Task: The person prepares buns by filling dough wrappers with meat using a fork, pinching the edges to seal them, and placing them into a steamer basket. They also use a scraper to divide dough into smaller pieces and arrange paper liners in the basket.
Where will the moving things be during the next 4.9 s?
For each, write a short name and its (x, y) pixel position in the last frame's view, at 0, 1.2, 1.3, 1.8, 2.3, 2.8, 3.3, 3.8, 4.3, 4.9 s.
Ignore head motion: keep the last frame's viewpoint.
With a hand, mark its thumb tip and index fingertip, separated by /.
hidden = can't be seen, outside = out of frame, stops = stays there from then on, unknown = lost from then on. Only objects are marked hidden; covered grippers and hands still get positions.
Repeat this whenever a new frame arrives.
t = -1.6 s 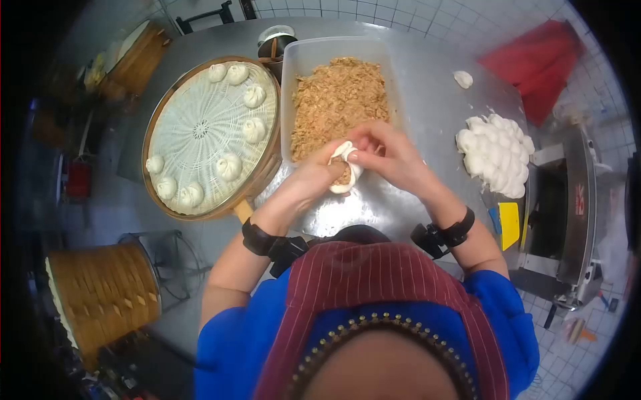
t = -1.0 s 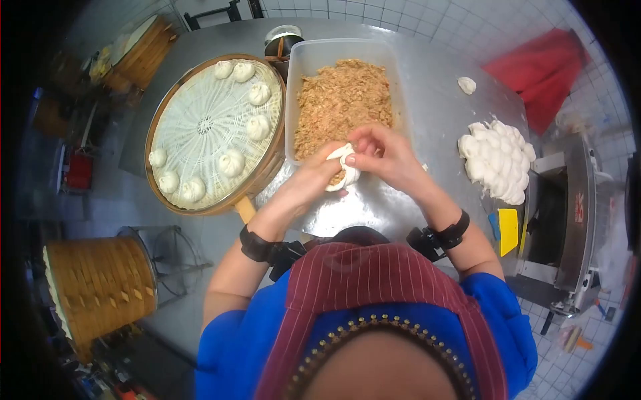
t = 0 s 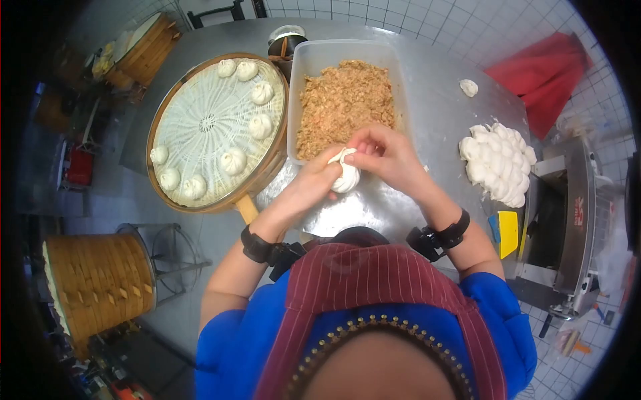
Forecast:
white pleated bun: (345, 171) (330, 178) (318, 178) (268, 189) (191, 197) (151, 173) (152, 127) (160, 128) stops
left hand: (342, 164)/(352, 156) (327, 164)/(343, 155) (299, 141)/(330, 151) (243, 139)/(286, 163) (167, 161)/(209, 178) (125, 163)/(157, 162) (121, 198)/(140, 186) (135, 185)/(153, 176) (263, 156)/(278, 158) (396, 202)/(393, 206)
right hand: (350, 159)/(352, 150) (340, 173)/(338, 159) (338, 178)/(335, 163) (286, 190)/(278, 181) (196, 192)/(182, 188) (140, 184)/(129, 170) (154, 139)/(149, 125) (150, 81)/(152, 57) (479, 87)/(488, 85) (466, 84)/(473, 91)

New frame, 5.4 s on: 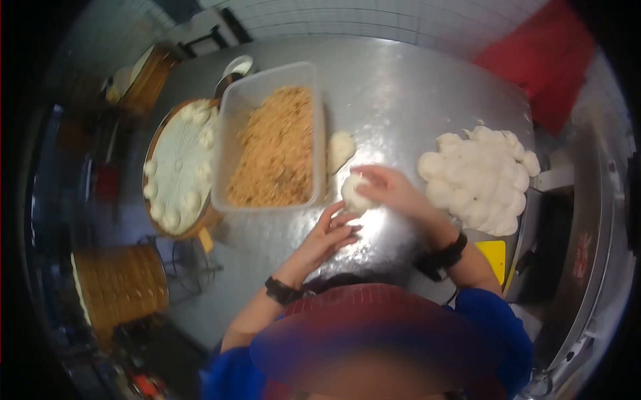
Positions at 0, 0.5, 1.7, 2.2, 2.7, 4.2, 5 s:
white dough piece / bun: (357, 192) (294, 247) (262, 269) (200, 222) (196, 182) (203, 187) (203, 214)
metal fork: (281, 181) hidden hidden (275, 180) (257, 118) (262, 158) hidden
left hand: (347, 228)/(345, 203) (294, 253)/(289, 247) (238, 244)/(260, 243) (193, 222)/(204, 206) (193, 175)/(207, 168) (195, 185)/(204, 169) (211, 213)/(212, 186)
right hand: (359, 189)/(353, 171) (305, 250)/(299, 236) (254, 271)/(255, 265) (284, 180)/(286, 181) (260, 117)/(266, 116) (265, 171)/(273, 167) (199, 211)/(204, 202)

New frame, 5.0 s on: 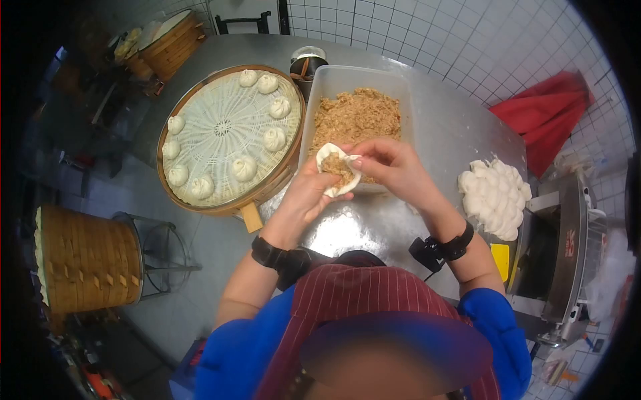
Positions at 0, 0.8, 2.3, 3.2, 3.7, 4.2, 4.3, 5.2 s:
white dough piece / bun: (339, 169) (340, 185) (303, 172) (293, 174) (280, 178) (268, 187) (265, 189) (181, 121)
left hand: (341, 172)/(345, 145) (346, 179)/(356, 165) (307, 175)/(308, 153) (273, 139)/(309, 148) (254, 138)/(293, 150) (252, 139)/(285, 173) (244, 139)/(284, 170) (140, 171)/(165, 160)
right hand: (356, 161)/(353, 154) (354, 175)/(357, 169) (315, 168)/(314, 156) (311, 172)/(307, 160) (295, 176)/(291, 164) (288, 186)/(274, 177) (286, 186)/(268, 174) (179, 134)/(183, 115)

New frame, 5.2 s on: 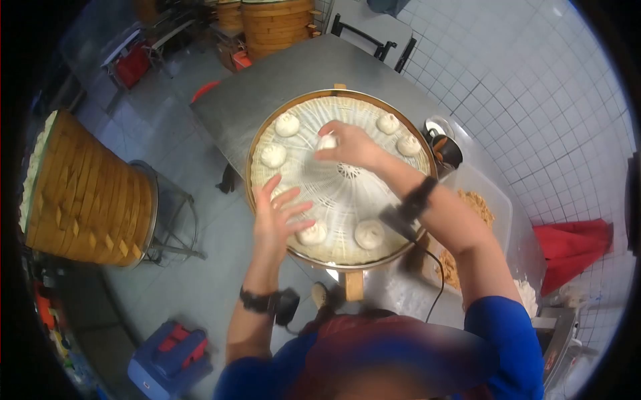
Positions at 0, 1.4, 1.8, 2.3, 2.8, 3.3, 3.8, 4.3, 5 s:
white dough piece / bun: (327, 144) (316, 107) stops
left hand: (255, 185)/(282, 179) (445, 303)/(438, 304) (461, 315)/(457, 308) (462, 313)/(459, 302) (452, 319)/(451, 312) (458, 324)/(455, 320) (458, 322)/(455, 318) (484, 326)/(483, 323) (501, 320)/(506, 311)
right hand: (318, 159)/(325, 134) (534, 280)/(537, 279) (536, 288)/(538, 286) (481, 262)/(483, 256) (516, 285)/(520, 277) (501, 302)/(502, 297) (513, 309)/(519, 300) (487, 366)/(501, 363) (508, 360)/(508, 358)

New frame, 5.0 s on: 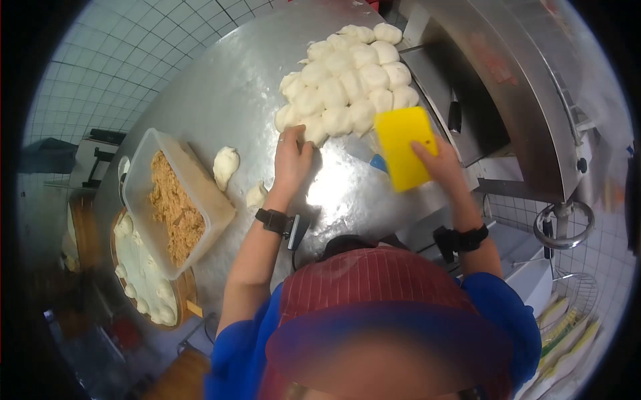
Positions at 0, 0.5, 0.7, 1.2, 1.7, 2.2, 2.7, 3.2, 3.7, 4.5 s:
white dough piece / wrapper: (286, 119) (286, 119) (286, 119) (286, 119) (286, 119) (286, 119) (290, 114) (288, 100) (288, 191) (296, 201)
yellow plastic scraper: (408, 147) (427, 158) (428, 150) (395, 180) (437, 152) (354, 177) (314, 164) (305, 130) (321, 198) (323, 192)
blue-handled metal scraper: (375, 160) (375, 160) (375, 160) (410, 143) (441, 128) (437, 133) stops
left hand: (309, 144)/(302, 126) (319, 140)/(310, 119) (329, 133)/(326, 114) (376, 132)/(383, 121) (358, 166)/(366, 160) (286, 137)/(277, 128) (290, 111)/(285, 102) (291, 95)/(288, 98) (290, 171)/(288, 174) (301, 205)/(296, 201)
right hand: (413, 147)/(416, 137) (433, 152)/(438, 150) (436, 149)/(438, 149) (407, 176)/(409, 174) (443, 161)/(447, 160) (360, 178)/(358, 178) (312, 170)/(312, 171) (300, 123)/(300, 123) (323, 196)/(320, 197) (314, 199)/(310, 187)

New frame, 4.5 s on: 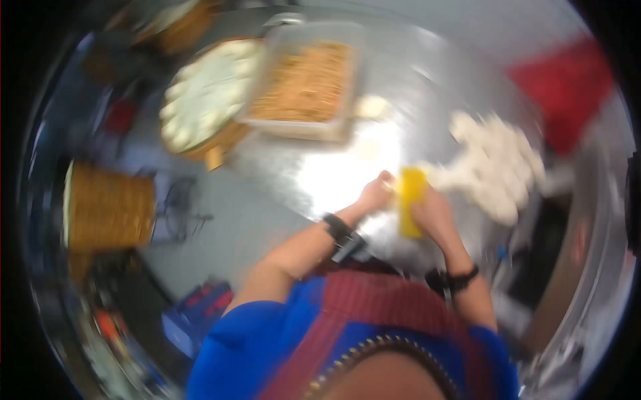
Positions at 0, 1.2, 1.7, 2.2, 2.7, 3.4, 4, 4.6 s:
white dough piece / wrapper: (392, 186) (226, 293) (243, 271) (247, 262) (231, 258) (292, 172) (296, 167) (268, 162)
yellow plastic scraper: (412, 202) (293, 191) hidden hidden hidden (434, 222) stops
left hand: (393, 192)/(390, 186) (224, 289)/(222, 274) (248, 270)/(245, 252) (251, 260)/(244, 241) (239, 257)/(230, 240) (288, 184)/(286, 175) (289, 167)/(293, 170) (262, 149)/(268, 152)
right hand: (416, 199)/(418, 189) (277, 157)/(270, 146) (334, 150)/(328, 138) (269, 221)/(276, 204) (230, 255)/(231, 248) (303, 177)/(297, 158) (308, 198)/(299, 179) (275, 167)/(280, 161)

